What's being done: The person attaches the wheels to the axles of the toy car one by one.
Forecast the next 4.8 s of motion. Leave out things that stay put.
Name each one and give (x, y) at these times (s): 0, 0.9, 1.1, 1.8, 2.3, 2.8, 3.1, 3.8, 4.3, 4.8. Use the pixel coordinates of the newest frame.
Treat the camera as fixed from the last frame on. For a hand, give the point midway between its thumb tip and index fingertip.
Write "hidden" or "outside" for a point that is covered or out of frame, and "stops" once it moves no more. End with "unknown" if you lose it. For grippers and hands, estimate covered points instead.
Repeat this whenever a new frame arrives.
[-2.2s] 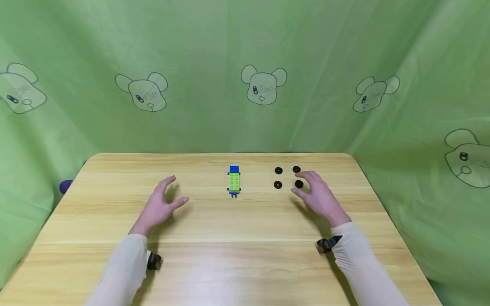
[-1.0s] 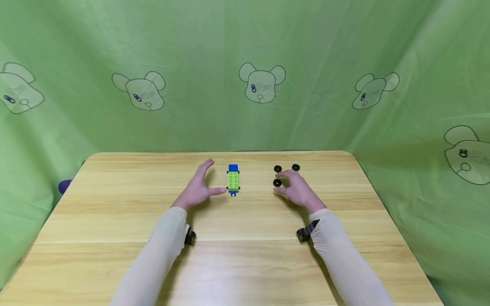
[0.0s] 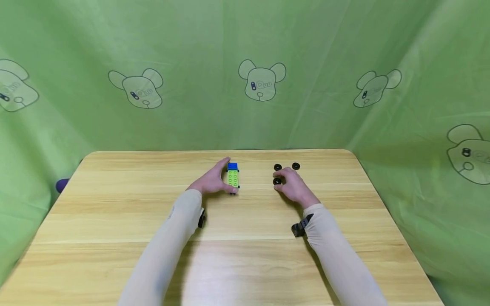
green and blue toy car: (233, 178) (233, 176) (233, 176) (237, 176) (238, 178) (239, 182) (239, 184) stops
black toy wheel: (277, 181) (278, 180) (278, 180) (274, 176) (272, 178) (271, 180) (270, 182) (261, 186) (253, 190) (248, 193)
left hand: (245, 173) (247, 174) (247, 174) (252, 173) (253, 175) (255, 176) (253, 179) (250, 181) stops
right hand: (285, 180) (286, 180) (286, 179) (282, 177) (280, 178) (279, 180) (278, 182) (270, 187) (264, 190) (258, 193)

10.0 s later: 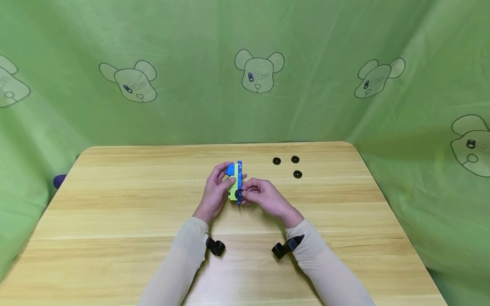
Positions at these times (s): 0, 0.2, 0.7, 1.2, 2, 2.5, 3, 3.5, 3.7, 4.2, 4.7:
black toy wheel: (298, 174) (298, 174) (298, 174) (298, 174) (298, 174) (298, 174) (298, 173) (300, 173) (300, 173) (294, 173) (284, 174)
right hand: (253, 192) (253, 193) (258, 191) (283, 183) (308, 172) (307, 172) (308, 173) (311, 173) (311, 173) (305, 173) (295, 174)

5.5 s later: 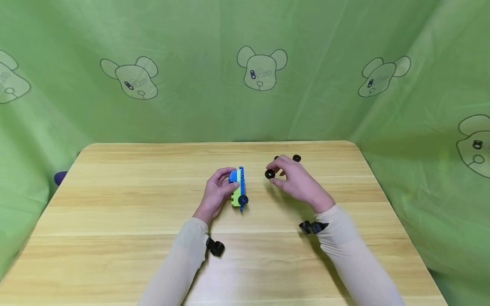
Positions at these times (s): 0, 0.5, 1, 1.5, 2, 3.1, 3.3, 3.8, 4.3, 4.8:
black toy wheel: (269, 173) (257, 175) (249, 175) (246, 176) (245, 177) stops
right hand: (280, 174) (267, 174) (259, 176) stops

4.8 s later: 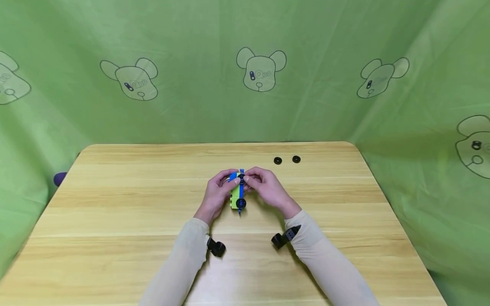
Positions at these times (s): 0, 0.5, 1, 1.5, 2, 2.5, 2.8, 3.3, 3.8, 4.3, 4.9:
green and blue toy car: (237, 190) (236, 190) (237, 187) (235, 182) (233, 179) (232, 179) (231, 179) (233, 179) (237, 181) (239, 180) (239, 185)
black toy wheel: (241, 203) (241, 203) (243, 199) (244, 191) (245, 183) (244, 180) (244, 178) (247, 173) hidden hidden hidden
black toy wheel: (241, 178) (241, 178) (240, 174) (236, 168) (229, 165) (225, 165) (227, 165) (229, 168) hidden hidden hidden
left hand: (250, 175) (251, 174) (248, 175) (242, 173) (236, 171) (235, 171) (234, 172) (241, 174) (248, 182) (250, 181) (252, 182)
right hand: (256, 177) (256, 177) (256, 175) (257, 181) (255, 184) (254, 183) (255, 180) (256, 175) (258, 172) (259, 169) (259, 167)

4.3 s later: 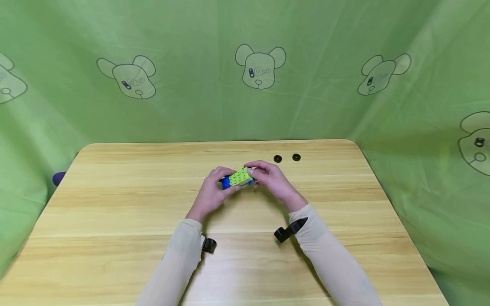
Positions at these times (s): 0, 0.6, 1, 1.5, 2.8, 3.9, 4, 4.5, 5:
green and blue toy car: (238, 178) (239, 183) (240, 186) (239, 187) stops
right hand: (258, 167) (258, 166) (258, 166) (256, 167) (290, 156) (288, 160) (288, 161) (290, 163) (286, 166)

